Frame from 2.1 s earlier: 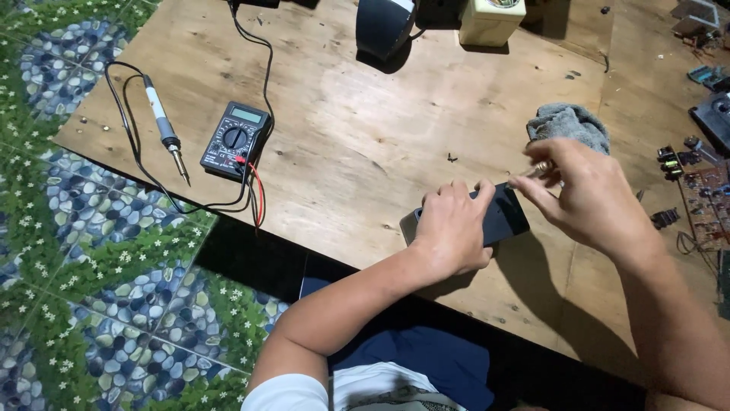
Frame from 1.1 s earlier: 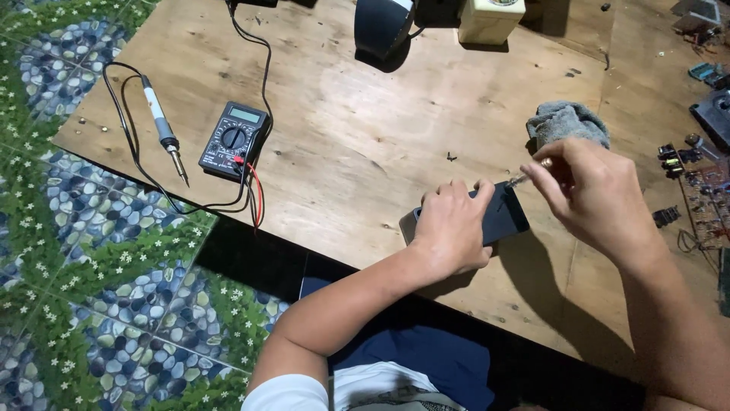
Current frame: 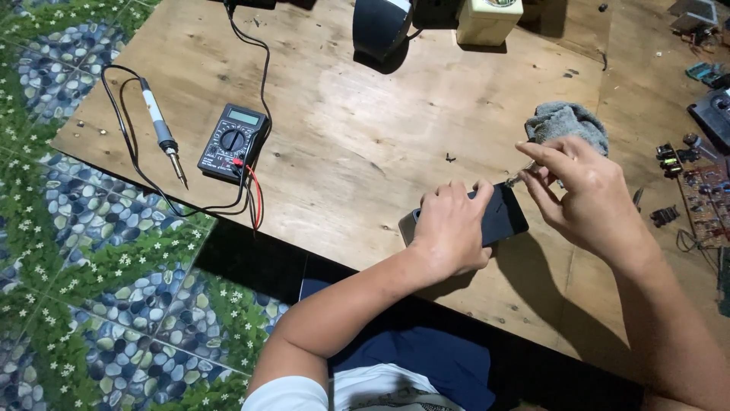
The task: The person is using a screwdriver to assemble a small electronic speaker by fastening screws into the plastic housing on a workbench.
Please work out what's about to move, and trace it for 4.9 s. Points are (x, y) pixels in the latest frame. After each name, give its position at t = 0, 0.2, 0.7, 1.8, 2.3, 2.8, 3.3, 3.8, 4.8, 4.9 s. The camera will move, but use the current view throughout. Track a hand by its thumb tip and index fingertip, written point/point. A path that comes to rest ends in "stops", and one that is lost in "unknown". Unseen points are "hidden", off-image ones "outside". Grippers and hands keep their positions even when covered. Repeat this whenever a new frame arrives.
right hand: (523, 174)/(518, 146) (519, 166)/(524, 142) (517, 169)/(518, 160) (512, 143)/(519, 179) (526, 160)/(546, 186) (552, 143)/(552, 188) (541, 140)/(545, 186) (541, 143)/(541, 192) (535, 136)/(531, 184) (539, 135)/(526, 181)

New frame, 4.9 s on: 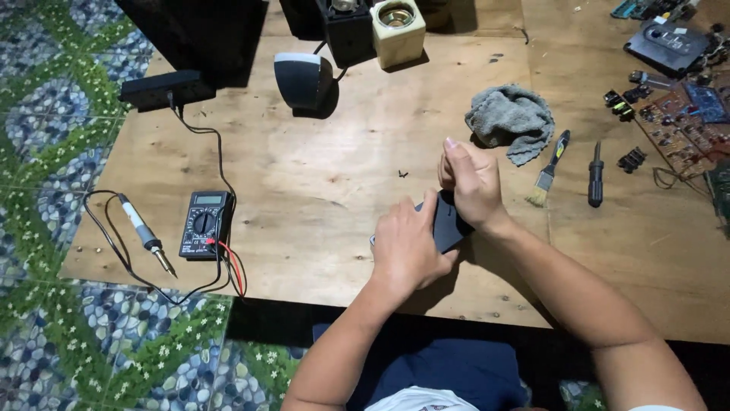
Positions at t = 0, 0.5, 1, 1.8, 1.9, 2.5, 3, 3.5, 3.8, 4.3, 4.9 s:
right hand: (450, 139)/(455, 182) (455, 134)/(458, 180) (461, 137)/(458, 181) (456, 135)/(457, 182) (456, 136)/(454, 182) (456, 136)/(454, 180) (455, 141)/(455, 184) (445, 143)/(472, 175) (443, 163)/(468, 168) (448, 178)/(457, 175) (432, 144)/(464, 175)

